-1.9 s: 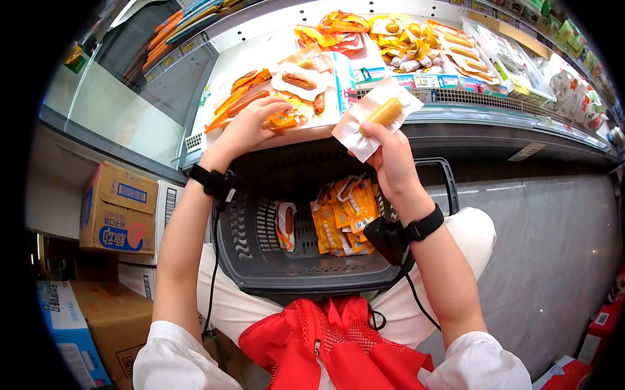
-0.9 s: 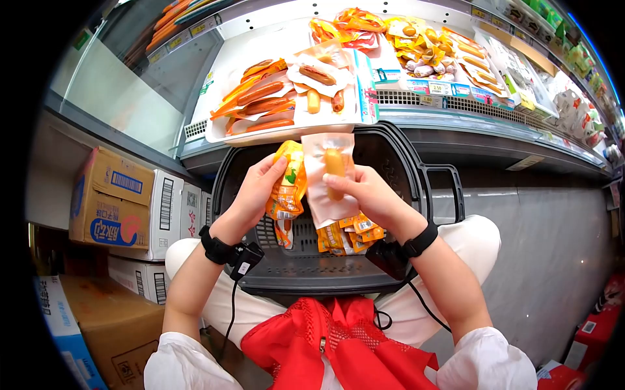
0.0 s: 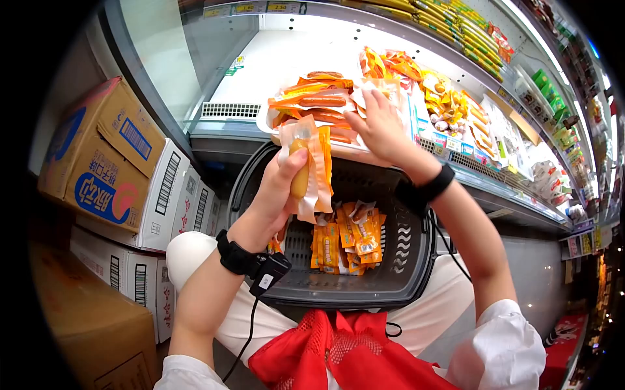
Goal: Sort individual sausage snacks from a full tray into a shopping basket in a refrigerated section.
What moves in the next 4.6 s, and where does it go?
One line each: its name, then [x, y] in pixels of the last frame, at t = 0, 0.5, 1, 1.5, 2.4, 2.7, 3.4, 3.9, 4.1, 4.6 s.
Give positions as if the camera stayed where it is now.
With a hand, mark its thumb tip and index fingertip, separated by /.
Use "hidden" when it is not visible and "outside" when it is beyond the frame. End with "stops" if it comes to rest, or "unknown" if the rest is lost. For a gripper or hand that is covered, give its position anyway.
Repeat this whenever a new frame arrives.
yellow corn sausage packet: [300, 171] [309, 126] [319, 87] [314, 110] stops
bunch of orange snack packets: [322, 168] [326, 129] [329, 95] [326, 129] [320, 132] stops
brown sausage packet: [378, 100] [372, 95] [355, 242] [379, 216] [334, 225] [326, 224] [375, 222] hidden hidden hidden
thin brown sausage packet: hidden hidden [380, 107] [380, 107] [380, 107] [380, 107] [380, 107] [380, 107] [380, 107] [368, 98]
right hand: [341, 126]/[362, 87] [370, 103]/[381, 95] [354, 249]/[356, 236] [381, 218]/[376, 209] [387, 227]/[379, 206] [355, 245]/[352, 225] [383, 235]/[388, 233] [368, 198]/[375, 202] [388, 125]/[386, 123] [381, 106]/[380, 102]

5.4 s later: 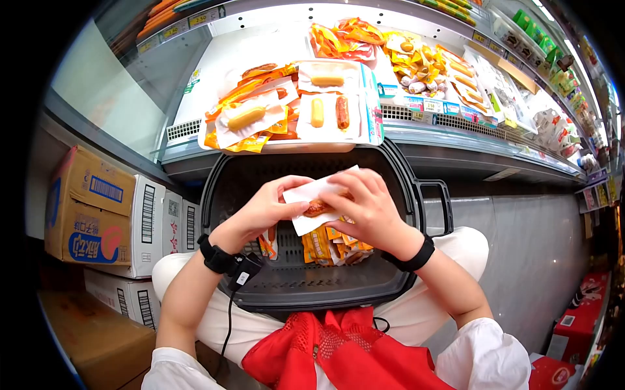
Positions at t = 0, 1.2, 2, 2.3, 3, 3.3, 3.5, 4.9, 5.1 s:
white tray of sausage snacks: [285, 107] [285, 107] [285, 107] [285, 107] [285, 107] [285, 107] [287, 106] [179, 118] [182, 121]
thin brown sausage packet: [316, 205] [327, 197] [327, 197] [327, 197] [327, 197] hidden hidden hidden hidden
red sausage packet: [343, 112] [343, 112] [363, 88] [334, 145] [301, 256] stops
left hand: [309, 203]/[314, 182] [289, 183]/[298, 168] [271, 169]/[279, 157] [276, 164]/[293, 162] [231, 132]/[252, 139] [200, 124]/[196, 119] [213, 127]/[216, 124] [115, 186]/[128, 171] [114, 195]/[128, 174]
right hand: [335, 215]/[330, 191] [357, 162]/[359, 161] [352, 89]/[365, 90] [331, 166]/[331, 134] [346, 194]/[344, 170] [279, 129]/[282, 108] [305, 121]/[311, 92] [290, 71]/[287, 71] [296, 58]/[294, 58]

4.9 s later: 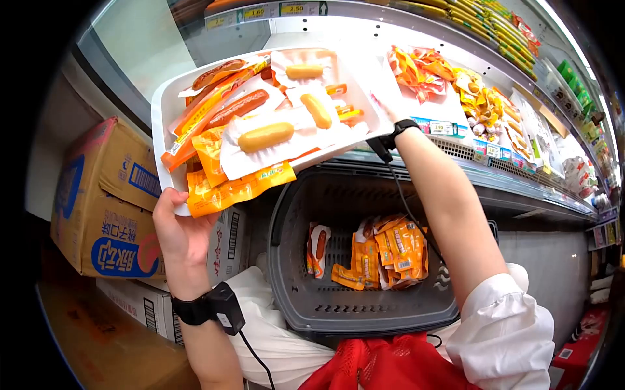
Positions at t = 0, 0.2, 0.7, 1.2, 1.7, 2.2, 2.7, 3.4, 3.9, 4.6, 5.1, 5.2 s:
white tray of sausage snacks: [269, 117] [274, 122] [300, 125] [329, 138] [336, 140] [370, 150] [371, 147] [364, 147] [367, 148] stops
second white plastic tray: [369, 83] [371, 77] [450, 187] [481, 201] [499, 186] [480, 169] [478, 159] [468, 166] [469, 166] [495, 183] stops
yellow corn sausage packet: [266, 136] [266, 136] [266, 136] [266, 136] [266, 136] [266, 136] [266, 136] [266, 136] [266, 136] [402, 131] [479, 112] [473, 149]
left hand: [180, 187]/[194, 168] [177, 199]/[195, 173] [209, 192]/[228, 164] [279, 198]/[282, 175] [318, 219]/[318, 194] [406, 224]/[407, 216] [404, 211]/[405, 206] [376, 211]/[381, 206] [377, 207]/[387, 210] [377, 204]/[394, 211] [377, 212]/[397, 218] [375, 201]/[393, 213]
right hand: [371, 91]/[366, 90] [386, 80]/[382, 80] [509, 198]/[504, 199] [519, 235]/[512, 234] [523, 226]/[518, 220] [493, 218]/[489, 211] [494, 205]/[490, 201] [495, 214]/[489, 207] [501, 211]/[501, 207] [415, 166]/[414, 138] [480, 114]/[483, 120] [485, 144]/[491, 143]

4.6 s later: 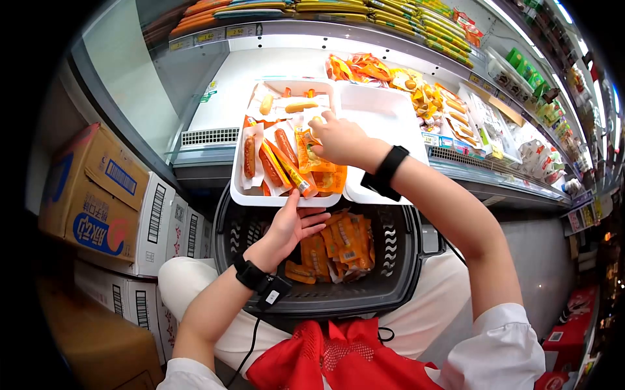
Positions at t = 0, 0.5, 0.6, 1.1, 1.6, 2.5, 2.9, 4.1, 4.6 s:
white tray of sausage snacks: [289, 144] [285, 145] [286, 145] [294, 126] [292, 126] [237, 175] [234, 180] [241, 179] [251, 178]
second white plastic tray: [383, 132] [383, 132] [383, 132] [383, 132] [374, 142] [396, 155] [393, 156] [403, 187] [411, 190]
yellow corn sausage packet: [316, 124] [392, 97] [395, 134] [412, 216] stops
left hand: [293, 187]/[314, 194] [287, 190]/[309, 196] [283, 180]/[306, 192] [269, 147]/[273, 145] [272, 151]/[271, 135] [187, 221]/[192, 219] [182, 230]/[189, 225] [238, 248]/[227, 236] [266, 231]/[261, 207]
right hand: [322, 149]/[322, 127] [380, 95]/[388, 101] [392, 122]/[401, 122] [323, 157]/[316, 133] [338, 198]/[338, 149] [394, 203]/[391, 199] [394, 202]/[390, 198] [435, 239]/[423, 237] [443, 248]/[430, 234]

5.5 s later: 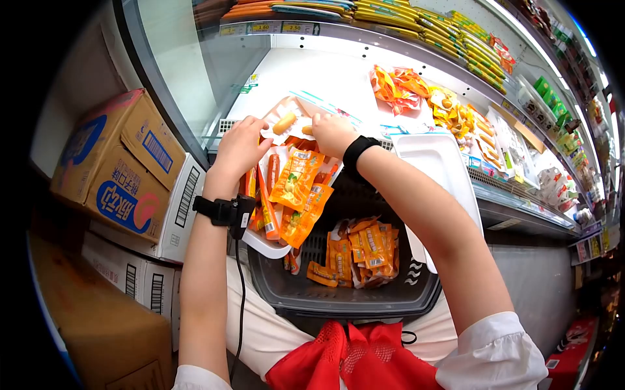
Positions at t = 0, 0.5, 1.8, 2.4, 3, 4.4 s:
second white plastic tray: [439, 185] [439, 185] [451, 202] [443, 199] stops
bunch of orange snack packets: [301, 191] [301, 191] [301, 191] [301, 191] [301, 191] [311, 206]
yellow corn sausage packet: [284, 123] [277, 123] hidden [289, 106] [425, 209] [425, 209]
yellow corn sausage packet: [311, 130] [435, 157] [446, 204] stops
left hand: [269, 138]/[264, 128] [274, 134]/[269, 126] [304, 138]/[294, 124] [299, 115]/[297, 97] [402, 158]/[410, 136] [321, 216]/[324, 182]
right hand: [322, 136]/[321, 125] [433, 158]/[438, 153] [468, 228]/[471, 223] [469, 229]/[473, 222] [467, 231]/[472, 220] [483, 207]/[471, 214]

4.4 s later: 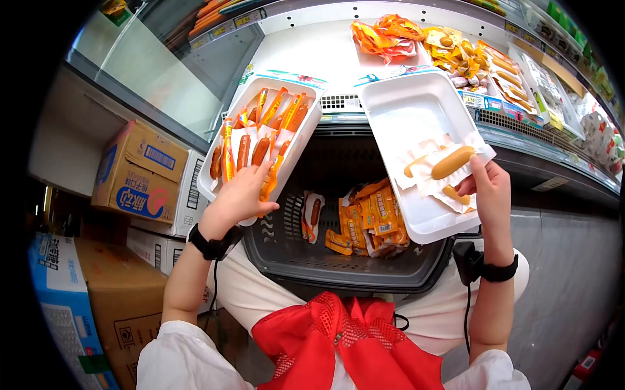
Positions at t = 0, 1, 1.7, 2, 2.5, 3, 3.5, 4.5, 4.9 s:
bunch of orange snack packets: [270, 177] [425, 191] stops
yellow corn sausage packet: [452, 163] [439, 162] [451, 165] stops
long orange sausage stick packet: hidden hidden [276, 125] [265, 116] [344, 164] [361, 185] [331, 228] [301, 214] [301, 214]
left hand: [271, 186]/[268, 154] [281, 127]/[284, 119] [279, 117]/[272, 117] [241, 87]/[241, 88] [301, 115]/[305, 104] [331, 174]/[336, 136] [327, 207]/[323, 199] [298, 257]/[300, 246] [252, 200]/[255, 193]
right hand: [471, 155]/[458, 166] [464, 148]/[454, 157] [485, 152]/[487, 148] [469, 158]/[467, 150] [387, 223]/[359, 198] [421, 201]/[420, 247] [347, 259]/[347, 240] [312, 214]/[321, 217] [306, 227]/[307, 223]

